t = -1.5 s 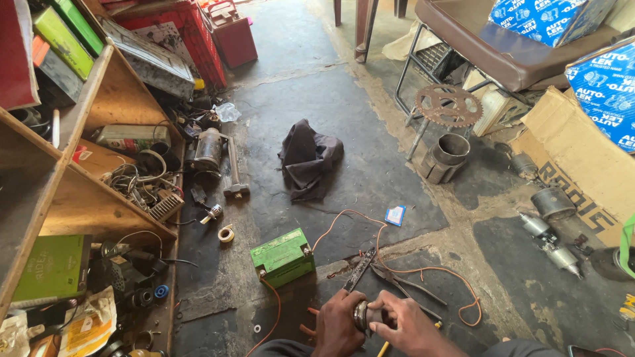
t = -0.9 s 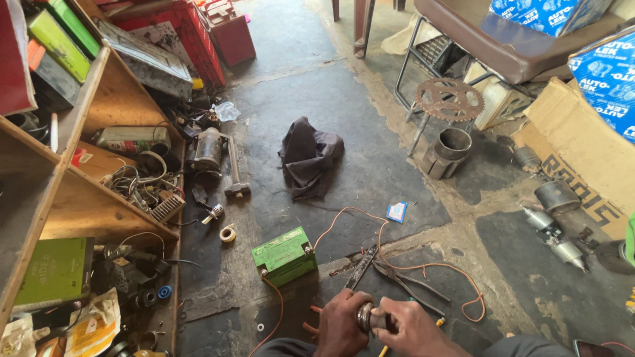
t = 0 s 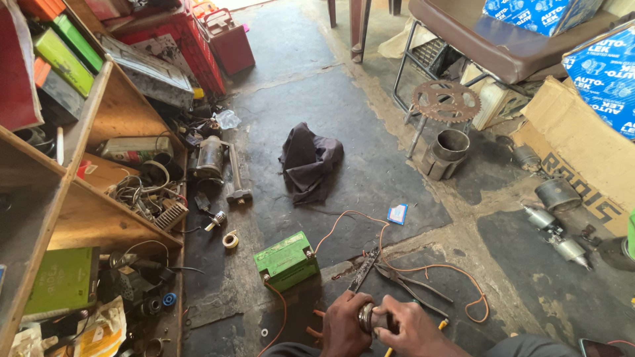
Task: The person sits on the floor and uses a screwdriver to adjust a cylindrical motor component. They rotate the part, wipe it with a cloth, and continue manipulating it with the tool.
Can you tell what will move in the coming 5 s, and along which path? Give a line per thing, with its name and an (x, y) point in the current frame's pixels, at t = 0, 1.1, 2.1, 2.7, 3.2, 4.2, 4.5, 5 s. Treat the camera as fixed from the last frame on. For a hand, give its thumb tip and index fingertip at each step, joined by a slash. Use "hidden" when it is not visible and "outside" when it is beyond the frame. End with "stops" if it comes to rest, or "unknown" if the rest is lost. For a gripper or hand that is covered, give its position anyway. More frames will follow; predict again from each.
left hand: (372, 322)/(371, 305) (370, 321)/(372, 303) (374, 334)/(373, 312) (369, 309)/(367, 295) (366, 309)/(366, 294) (372, 319)/(369, 301) (373, 319)/(371, 301) (370, 313)/(368, 295)
right hand: (378, 330)/(381, 311) (379, 324)/(382, 314) (383, 337)/(383, 321) (381, 308)/(379, 313) (377, 308)/(383, 315) (377, 330)/(379, 306) (380, 324)/(383, 314) (376, 313)/(380, 312)

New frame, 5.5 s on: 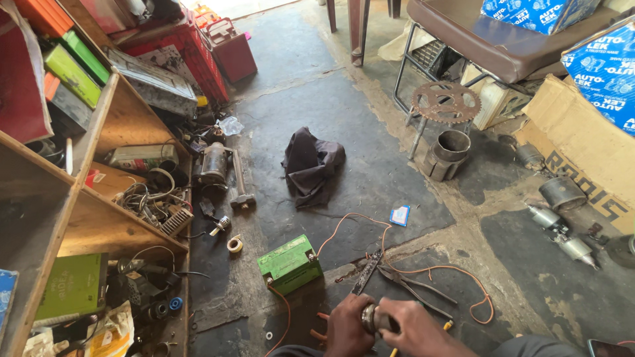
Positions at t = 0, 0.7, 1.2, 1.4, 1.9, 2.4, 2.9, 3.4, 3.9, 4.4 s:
cylindrical metal motor armature: (369, 317) (373, 316) (365, 310) (368, 311) (373, 313) (372, 316) (375, 321) (380, 326) (389, 335) (383, 330)
left hand: (376, 324)/(374, 306) (368, 312)/(372, 295) (361, 303)/(364, 286) (366, 307)/(368, 289) (371, 308)/(372, 291) (374, 313)/(371, 297) (371, 321)/(374, 301) (374, 322)/(380, 306) (388, 329)/(390, 315) (384, 324)/(383, 313)
right hand: (382, 331)/(384, 313) (392, 305)/(389, 316) (385, 306)/(385, 315) (385, 308)/(387, 315) (388, 310)/(390, 317) (384, 332)/(386, 312) (386, 337)/(389, 314) (391, 336)/(398, 325) outside (402, 346)/(403, 334)

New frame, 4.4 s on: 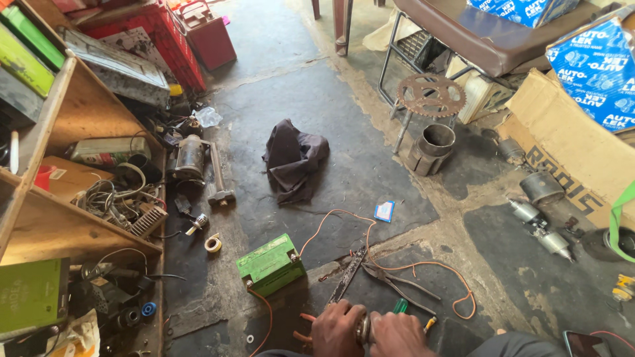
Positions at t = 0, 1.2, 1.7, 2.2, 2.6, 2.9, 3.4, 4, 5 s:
cylindrical metal motor armature: (363, 328) (365, 337) (359, 334) (366, 332) (363, 324) (364, 326) (371, 339) (362, 334) (365, 330)
left hand: (364, 323)/(363, 312) (359, 336)/(356, 319) (361, 346)/(352, 333) (363, 322)/(364, 312) (363, 331)/(360, 315) (363, 328)/(361, 310) (371, 331)/(372, 318) (360, 348)/(360, 330) (363, 325)/(368, 314)
right hand: (382, 342)/(383, 330) (381, 349)/(381, 341) (372, 334)/(374, 330) (371, 352)/(370, 336) (376, 328)/(378, 324) (371, 325)/(374, 320) outside/(373, 352) (377, 335)/(379, 331) (374, 342)/(379, 340)

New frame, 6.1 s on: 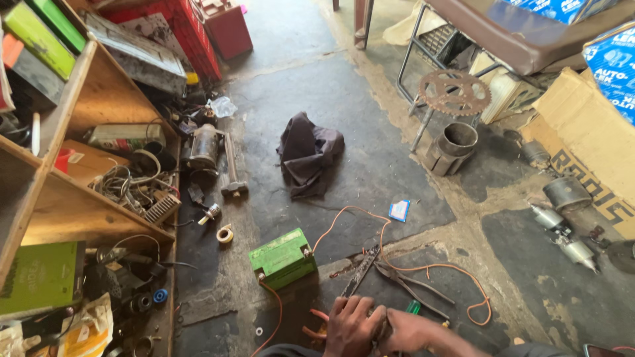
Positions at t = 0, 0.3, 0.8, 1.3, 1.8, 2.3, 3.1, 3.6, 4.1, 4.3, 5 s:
cylindrical metal motor armature: (380, 328) (375, 325) (375, 322) (388, 332) (378, 322) (374, 326) (379, 323) (379, 326) (358, 303) (344, 294) (318, 290)
small brown sandpaper strip: hidden hidden hidden hidden hidden hidden hidden hidden (380, 313) (380, 309) (378, 277)
left hand: (378, 321)/(381, 308) (370, 322)/(370, 311) (367, 330)/(370, 315) (387, 328)/(388, 315) (372, 328)/(374, 312) (368, 332)/(369, 315) (376, 327)/(375, 308) (377, 324)/(375, 314) (358, 302)/(356, 283) (352, 300)/(344, 278) (328, 294)/(334, 282)
right hand: (380, 345)/(381, 341) (389, 336)/(391, 327) (390, 333)/(388, 321) (387, 342)/(383, 337) (395, 328)/(394, 317) (388, 326)/(392, 322) (392, 329)/(393, 320) (386, 331)/(392, 329) (369, 330)/(371, 324) (366, 324)/(371, 314) (378, 298)/(378, 265)

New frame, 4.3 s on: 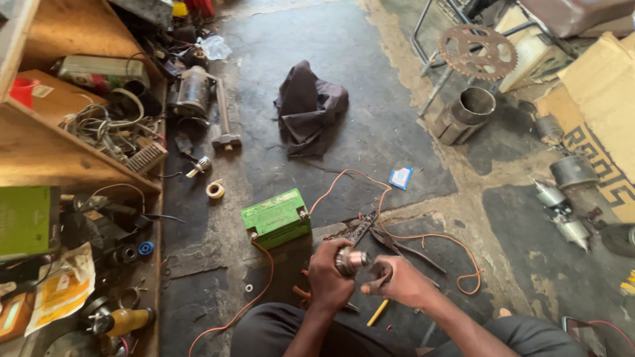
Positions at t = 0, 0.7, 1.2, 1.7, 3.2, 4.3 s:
cylindrical metal motor armature: (347, 260) (321, 254) (319, 252) (346, 265) (355, 277) (362, 277)
small brown sandpaper strip: (381, 277) (382, 245) (380, 253) (383, 241) (374, 277) (385, 289)
left hand: (355, 266)/(348, 244) (331, 258)/(337, 246) (330, 258)/(335, 245) (354, 265)/(343, 246) (363, 281)/(359, 257) (360, 275)/(367, 261)
right hand: (366, 289)/(372, 280) (381, 265)/(383, 233) (390, 247)/(385, 246) (392, 247)/(385, 237) (371, 291)/(373, 272) (385, 270)/(372, 281)

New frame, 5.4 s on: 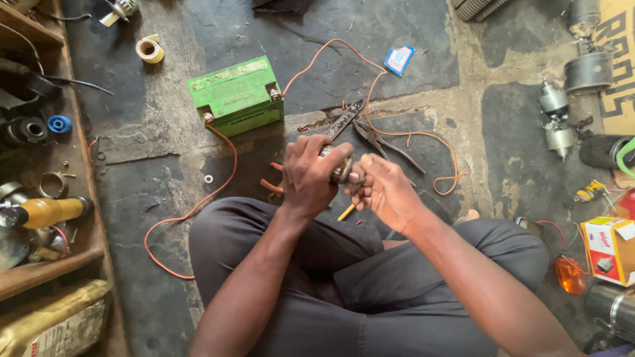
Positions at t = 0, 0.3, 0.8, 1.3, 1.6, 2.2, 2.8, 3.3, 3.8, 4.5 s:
small brown sandpaper strip: (359, 174) (366, 160) (361, 163) (354, 174) (355, 173) (354, 164) (355, 163) (354, 167) (351, 175) (364, 172)
left hand: (341, 166)/(348, 147) (336, 166)/(347, 145) (343, 166)/(346, 144) (351, 165)/(346, 145) (340, 162)/(346, 142) (340, 162)/(342, 140) (337, 165)/(342, 141) (340, 173)/(341, 147) (336, 183)/(342, 159) (339, 161)/(357, 133)
right hand: (368, 160)/(360, 171) (381, 148)/(362, 159) (368, 161)/(364, 150) (362, 168)/(356, 156) (362, 164)/(359, 153) (350, 178)/(350, 156) (350, 176)/(358, 152) (351, 179)/(352, 158) (351, 188)/(352, 172) (364, 164)/(366, 161)

